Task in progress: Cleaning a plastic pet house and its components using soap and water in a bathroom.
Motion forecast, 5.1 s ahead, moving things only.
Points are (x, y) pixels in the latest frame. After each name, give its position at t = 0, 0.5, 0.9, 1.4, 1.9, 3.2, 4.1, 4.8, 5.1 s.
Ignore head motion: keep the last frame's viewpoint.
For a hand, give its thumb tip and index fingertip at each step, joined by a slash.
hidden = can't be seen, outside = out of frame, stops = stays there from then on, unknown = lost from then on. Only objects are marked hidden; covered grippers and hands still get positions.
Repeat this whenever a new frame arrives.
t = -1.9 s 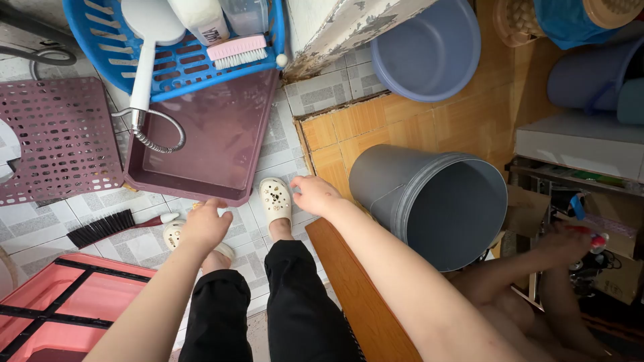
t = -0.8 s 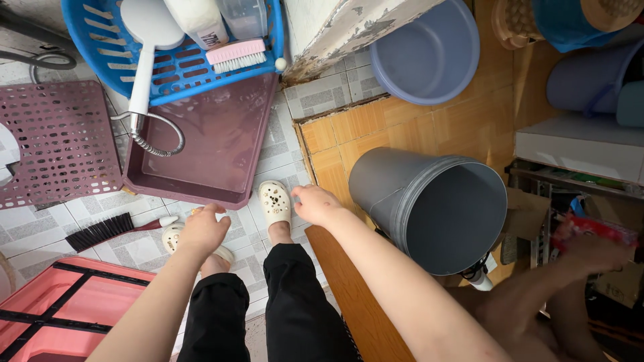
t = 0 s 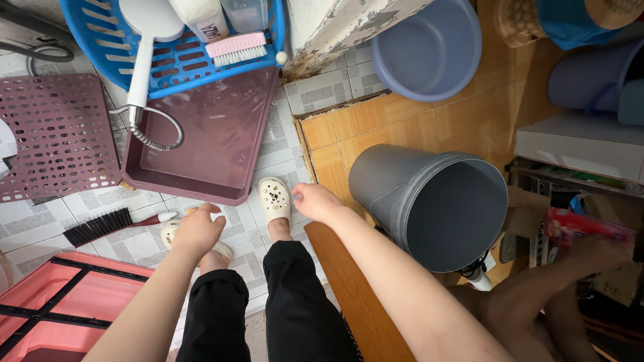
left hand: (222, 219)/(217, 214) (225, 220)/(220, 215) (224, 220)/(221, 215) (214, 217)/(209, 209) (183, 228)/(184, 222) (52, 315)/(64, 308) (57, 283)/(71, 276) (60, 288)/(73, 280) (66, 284)/(78, 278)
right hand: (298, 203)/(295, 196) (298, 205)/(296, 198) (299, 201)/(297, 195) (301, 193)/(298, 184) (279, 195)/(276, 183) (74, 262)/(81, 250) (129, 245)/(135, 236) (120, 250)/(125, 241) (112, 250)/(117, 241)

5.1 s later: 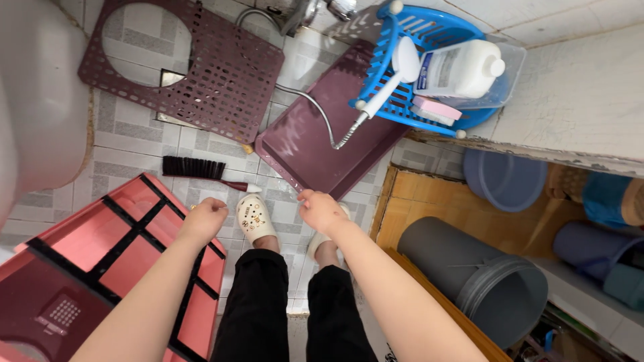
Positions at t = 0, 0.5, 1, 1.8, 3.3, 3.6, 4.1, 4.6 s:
maroon hand brush with black bristles: (206, 173) (206, 173) (206, 173) (206, 173) (206, 173) (206, 173) (206, 173) (203, 186)
left hand: (226, 212)/(223, 209) (278, 177)/(269, 174) (320, 187)/(314, 183) (341, 193)/(333, 190) (210, 219)/(214, 215) (193, 252)/(200, 246) (200, 222)/(202, 220) (185, 212)/(190, 211)
right hand: (305, 209)/(300, 202) (349, 194)/(346, 186) (386, 209)/(381, 201) (402, 217)/(396, 209) (297, 189)/(294, 183) (246, 215)/(243, 208) (232, 212)/(233, 207) (243, 203)/(244, 206)

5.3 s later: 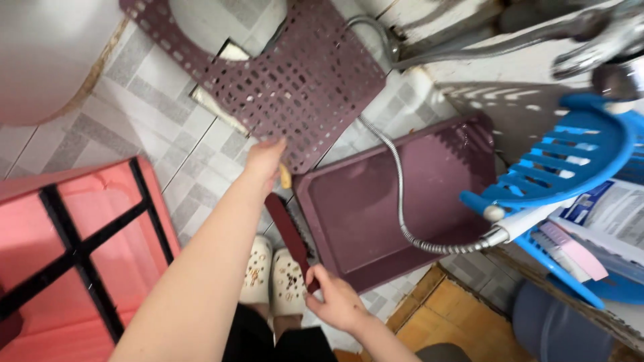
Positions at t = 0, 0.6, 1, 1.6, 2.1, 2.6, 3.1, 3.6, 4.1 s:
maroon hand brush with black bristles: (290, 237) (296, 230) (285, 229) (285, 218) (270, 153) (260, 168) (198, 261) (263, 261) (279, 257)
purple perforated panel with round hole: (277, 75) (272, 73) (254, 72) (155, 170) (178, 166) (177, 134) (203, 112) stops
metal litter scoop with wooden handle: (285, 175) (285, 175) (285, 175) (285, 175) (272, 88) (293, 68) stops
left hand: (282, 141)/(280, 144) (277, 146)/(269, 147) (228, 140)/(223, 128) (86, 309)/(84, 310) (135, 278)/(136, 272) (162, 248)/(118, 242) (173, 295)/(212, 300) (300, 352)/(313, 339) (318, 335)/(323, 334)
right hand: (309, 299)/(311, 282) (310, 274)/(321, 259) (307, 265)/(312, 259) (305, 249)/(312, 250) (281, 182)/(291, 178) (248, 245)/(272, 215) outside outside outside

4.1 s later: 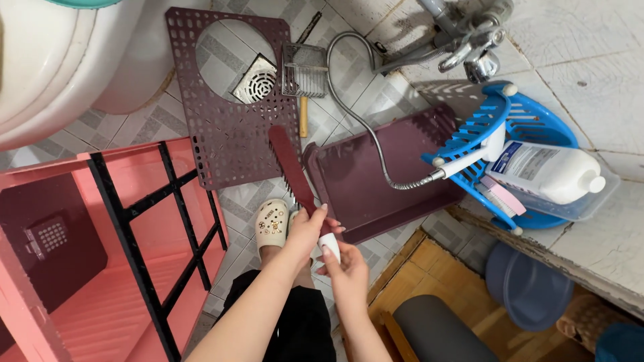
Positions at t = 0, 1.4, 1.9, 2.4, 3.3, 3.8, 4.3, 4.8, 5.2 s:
maroon hand brush with black bristles: (298, 181) (283, 184) (287, 195) (292, 182) stops
left hand: (322, 208)/(326, 213) (285, 235)/(267, 217) (325, 255)/(316, 246) (433, 253)/(421, 242) (535, 349)/(514, 327) outside outside outside outside
right hand: (327, 253)/(330, 245) (331, 279)/(321, 278) (380, 281)/(368, 273) (522, 333)/(508, 313) outside outside outside outside outside

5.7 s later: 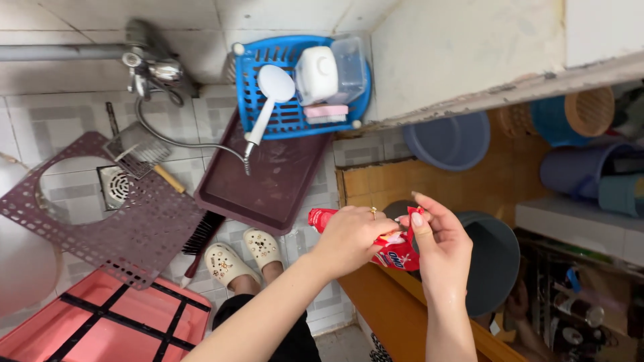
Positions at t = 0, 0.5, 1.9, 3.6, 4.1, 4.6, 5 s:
purple plastic tray: (264, 171) (264, 171) (264, 171) (272, 186) (281, 198) (278, 218) (273, 224)
red OMO detergent bag: (387, 244) (434, 239) (339, 237) hidden hidden (279, 230) (267, 223)
left hand: (380, 246)/(391, 232) (432, 240)/(427, 231) (332, 252)/(319, 202) (253, 238)/(258, 247) (259, 250)/(267, 259) (247, 268)/(258, 277) (231, 267)/(244, 279)
right hand: (413, 218)/(417, 200) (453, 199)/(447, 203) (334, 272)/(339, 253) unknown

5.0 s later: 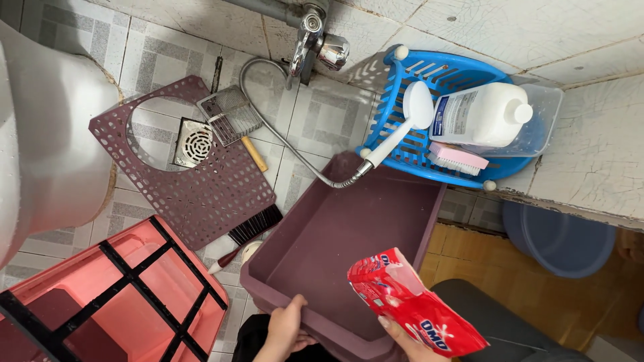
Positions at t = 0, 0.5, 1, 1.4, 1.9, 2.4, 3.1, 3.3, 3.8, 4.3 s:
purple plastic tray: (344, 256) (349, 238) (352, 191) (382, 171) (376, 170) stops
red OMO detergent bag: (415, 305) (420, 309) (418, 272) (427, 268) (465, 288) (473, 292) (460, 288) (444, 281) (302, 269) (220, 263)
left hand: (302, 302)/(307, 320) (312, 292)/(311, 301) (312, 251)/(307, 256) (359, 249)/(353, 252) (286, 262)/(287, 263) (268, 255)/(274, 256) (251, 269)/(258, 266) (239, 274)/(248, 271) (161, 302)/(173, 293) (107, 323)/(127, 306)
right hand: (386, 321)/(409, 298) (406, 317)/(404, 296) (399, 296)/(411, 282) (413, 293)/(424, 287) (456, 318)/(474, 311) (469, 333)/(489, 323) (464, 326)/(473, 319) (450, 321)/(461, 311) (320, 306)/(328, 270) (233, 304)/(247, 267)

